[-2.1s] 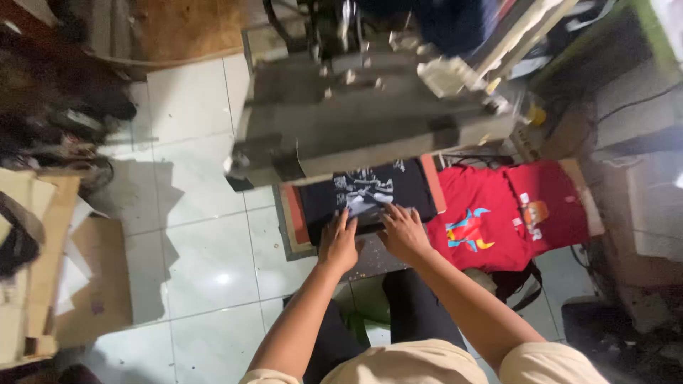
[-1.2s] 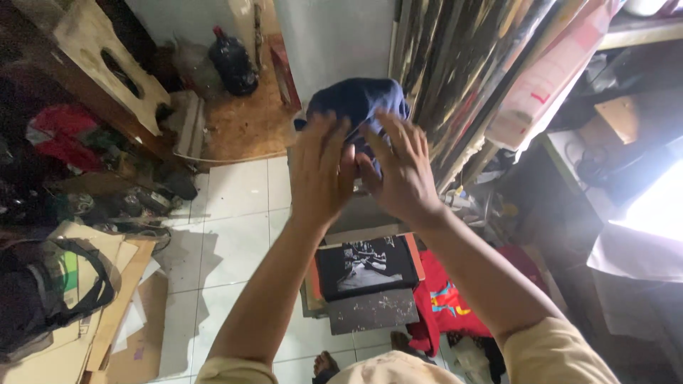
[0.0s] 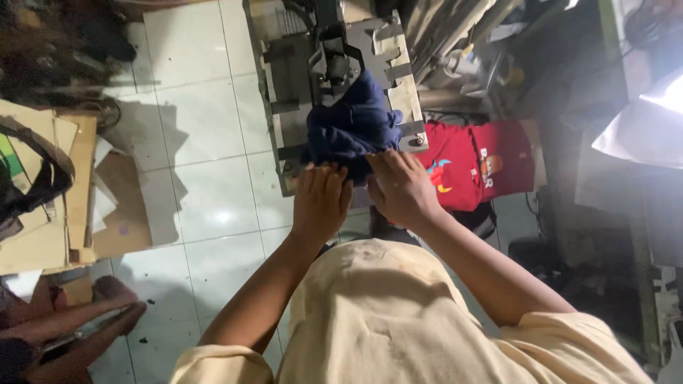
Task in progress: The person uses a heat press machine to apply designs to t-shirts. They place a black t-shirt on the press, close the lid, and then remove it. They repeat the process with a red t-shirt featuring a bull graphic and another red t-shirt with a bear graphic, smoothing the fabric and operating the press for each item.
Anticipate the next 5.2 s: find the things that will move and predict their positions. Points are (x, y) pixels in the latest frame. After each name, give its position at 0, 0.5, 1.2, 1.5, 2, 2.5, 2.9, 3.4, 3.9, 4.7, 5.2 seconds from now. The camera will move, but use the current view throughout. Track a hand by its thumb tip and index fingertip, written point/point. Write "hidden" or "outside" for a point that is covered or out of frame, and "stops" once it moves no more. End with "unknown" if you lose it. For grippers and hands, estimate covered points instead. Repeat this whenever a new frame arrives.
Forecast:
heat press handle wrapped in blue cloth: (350, 137) (353, 147) (351, 147) (351, 146) (350, 147) (351, 147) (351, 146) (352, 145) (351, 146) (342, 76) outside
grey heat press lid: (339, 96) (341, 100) (339, 100) (339, 100) (339, 99) (340, 100) (341, 98) (340, 100) (340, 101) (339, 124) (346, 95)
left hand: (354, 182)/(345, 172) (350, 195)/(346, 184) (346, 186)/(345, 182) (342, 183)/(345, 182) (341, 183)/(345, 182) (344, 185)/(345, 182) (350, 189)/(346, 182) (347, 181)/(346, 179) (348, 191)/(345, 180) (332, 124)/(314, 91) outside
right hand: (369, 180)/(369, 159) (371, 190)/(365, 173) (368, 189)/(363, 176) (368, 189)/(363, 175) (368, 190)/(363, 176) (368, 189)/(363, 176) (365, 189)/(363, 178) (368, 188)/(363, 176) (365, 189)/(360, 176) (367, 111)/(370, 85) outside

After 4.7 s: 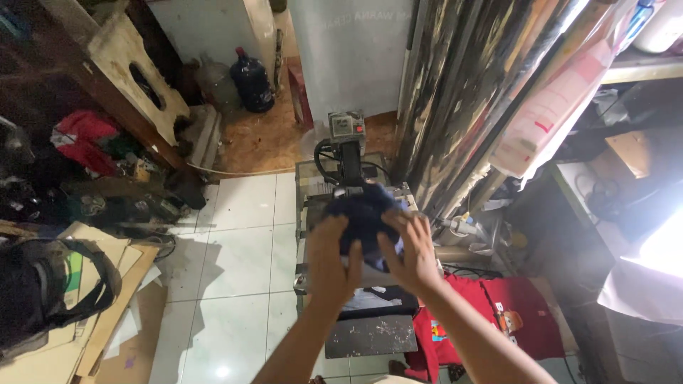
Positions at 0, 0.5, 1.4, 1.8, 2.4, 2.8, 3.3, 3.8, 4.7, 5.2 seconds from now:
heat press handle wrapped in blue cloth: (365, 219) (364, 153) (380, 155) (380, 155) (380, 155) hidden hidden hidden hidden hidden
grey heat press lid: (361, 256) (367, 233) (359, 232) stops
sliding press platen with orange pad: (368, 299) (368, 299) (368, 299) (368, 299) (360, 274) (363, 272) (366, 303) (365, 305) (366, 294) (366, 294)
black printed t-shirt: (368, 298) (368, 298) (368, 298) (354, 279) (360, 274) (361, 273) (366, 304) (364, 306) (370, 310) (374, 319)
left hand: (357, 242)/(347, 221) (344, 130)/(336, 109) (321, 264)/(321, 254) (345, 299)/(348, 289) (328, 307)/(309, 295) (329, 307)/(313, 306) (333, 353)/(315, 352) (330, 336)/(317, 329) (328, 314)/(327, 314) (317, 309)/(311, 307)
right hand: (380, 235)/(382, 219) (373, 126)/(377, 110) (420, 227)/(413, 219) (368, 293)/(362, 282) (403, 295)/(415, 281) (403, 294)/(417, 282) (411, 338)/(425, 326) (414, 327)/(422, 321) (414, 305)/(415, 305) (428, 297)/(433, 293)

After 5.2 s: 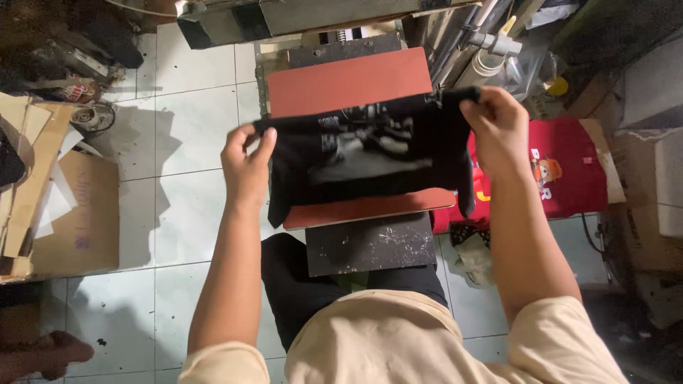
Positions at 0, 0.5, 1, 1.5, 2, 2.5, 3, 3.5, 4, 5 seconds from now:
black printed t-shirt: (368, 149) (360, 130) (358, 146) (362, 143) (367, 144) (420, 157) (544, 172) (604, 146) (570, 168) (570, 168)
red t-shirt with bull graphic: (475, 183) (475, 183) (475, 183) (475, 183) (475, 183) (475, 183) (475, 183) (475, 183) (493, 169) (507, 154)
left hand: (270, 131)/(262, 130) (301, 184)/(291, 181) (306, 198)/(295, 192) (329, 210)/(323, 187) (321, 191)/(328, 181) (338, 152)/(352, 142) (531, 87)/(534, 80) (559, 108)/(546, 80) (475, 159)/(483, 154) (444, 168)/(450, 167)
right hand: (463, 106)/(473, 96) (444, 167)/(444, 162) (436, 183)/(445, 171) (415, 199)/(419, 174) (408, 195)/(414, 177) (475, 204)/(480, 193) (641, 221)/(649, 217) (600, 223)/(604, 211) (472, 204)/(476, 203) (532, 162)/(534, 169)

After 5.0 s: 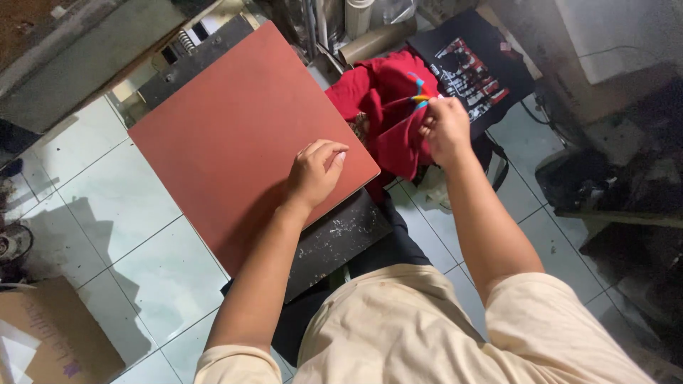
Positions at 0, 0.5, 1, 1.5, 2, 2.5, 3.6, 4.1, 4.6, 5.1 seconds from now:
red t-shirt with bull graphic: (393, 112) (393, 131) (247, 235) (202, 259) (232, 252) (218, 237) (250, 235) (275, 212) (250, 249) (208, 151)
left hand: (342, 155)/(347, 151) (371, 175)/(379, 128) (220, 196)/(194, 204) (126, 225)/(166, 228) (189, 239)/(179, 216) (114, 244)/(140, 233) (196, 242)/(197, 229) (236, 235)/(228, 225) (186, 264)/(181, 237) (174, 242)/(173, 220)
right hand: (429, 99)/(434, 104) (424, 61)/(424, 71) (260, 222)/(223, 177) (229, 262)/(216, 207) (256, 216)/(231, 195) (278, 181)/(257, 157) (295, 177)/(255, 170) (307, 217)/(305, 160) (300, 199)/(308, 187) (320, 135)/(313, 126)

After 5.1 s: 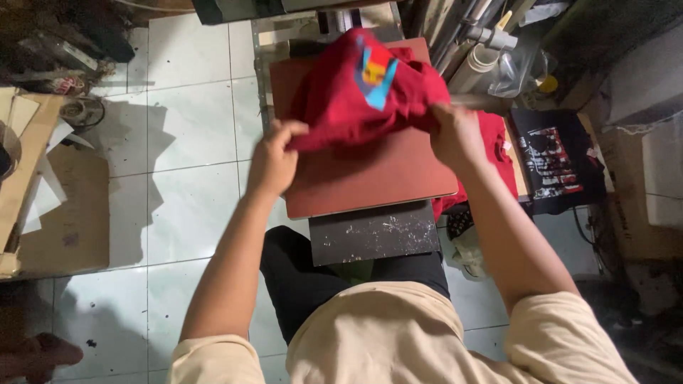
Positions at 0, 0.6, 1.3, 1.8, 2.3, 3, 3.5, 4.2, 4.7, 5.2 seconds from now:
red t-shirt with bull graphic: (365, 91) (371, 145) (373, 154) (373, 78) (361, 106) (362, 125) stops
left hand: (293, 148)/(307, 128) (327, 178)/(312, 166) (294, 141)/(292, 133) (258, 86)/(249, 67) (310, 148)/(298, 150) (294, 178)/(289, 183) (300, 189)/(285, 182) (348, 182)/(334, 155) stops
right hand: (435, 131)/(434, 122) (423, 164)/(437, 149) (460, 134)/(465, 129) (483, 66)/(506, 18) (426, 145)/(438, 139) (444, 157)/(453, 154) (451, 174)/(465, 157) (410, 164)/(422, 137) (409, 164)/(422, 136) (411, 168)/(424, 142)

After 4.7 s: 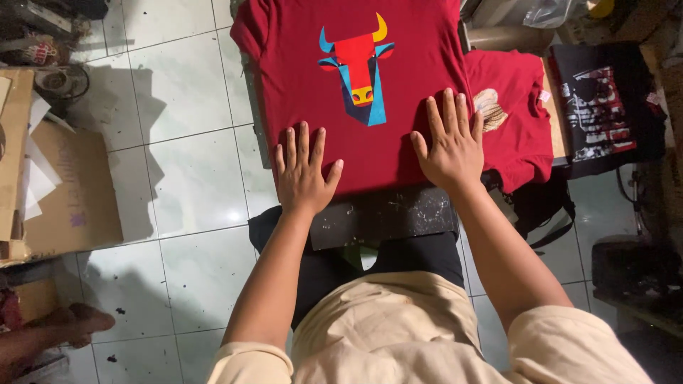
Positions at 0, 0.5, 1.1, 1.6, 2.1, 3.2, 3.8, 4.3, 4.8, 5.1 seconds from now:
sliding press platen with orange pad: (363, 94) (363, 94) (363, 94) (363, 94) (363, 94) (363, 94) (362, 91) (357, 56) (351, 25) (350, 20)
red t-shirt with bull graphic: (361, 87) (361, 87) (361, 87) (362, 86) (359, 84) (360, 86) (361, 85) (353, 51) (348, 16) (347, 17)
left hand: (340, 162)/(322, 128) (342, 166)/(324, 134) (340, 156)/(323, 133) (353, 145)/(342, 112) (353, 145)/(341, 111) (342, 183)/(328, 150) (313, 202)/(286, 172) (305, 168)/(278, 136) (298, 132)/(272, 102) (344, 132)/(339, 98)
right hand: (413, 135)/(430, 98) (416, 141)/(433, 105) (413, 140)/(430, 104) (401, 136)/(413, 99) (389, 77)/(410, 41) (387, 177)/(391, 143) (444, 178)/(468, 141) (442, 141)/(457, 99) (432, 111)/(452, 63) (358, 119)/(361, 84)

